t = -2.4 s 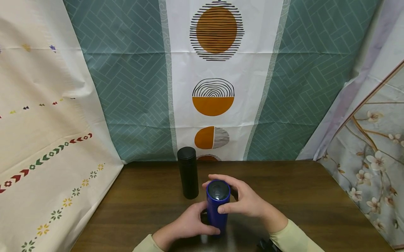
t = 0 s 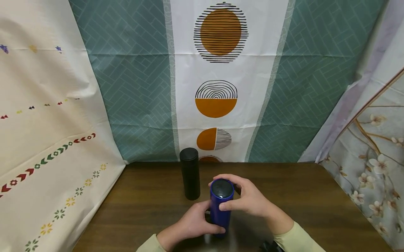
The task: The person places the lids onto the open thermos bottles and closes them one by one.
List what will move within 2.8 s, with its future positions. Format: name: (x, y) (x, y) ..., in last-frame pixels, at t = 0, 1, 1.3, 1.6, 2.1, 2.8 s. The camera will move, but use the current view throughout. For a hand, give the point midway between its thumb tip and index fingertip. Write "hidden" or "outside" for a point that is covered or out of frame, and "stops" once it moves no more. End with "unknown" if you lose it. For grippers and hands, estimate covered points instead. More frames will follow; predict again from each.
blue thermos bottle: (220, 218) (235, 194) (237, 189) (240, 184) (240, 180) (240, 177)
blue thermos lid with black top: (222, 191) (237, 170) (241, 167) (244, 163) (244, 159) (244, 157)
left hand: (222, 219) (236, 196) (239, 192) (241, 188) (241, 184) (241, 181)
right hand: (215, 192) (231, 171) (235, 168) (238, 164) (238, 160) (238, 157)

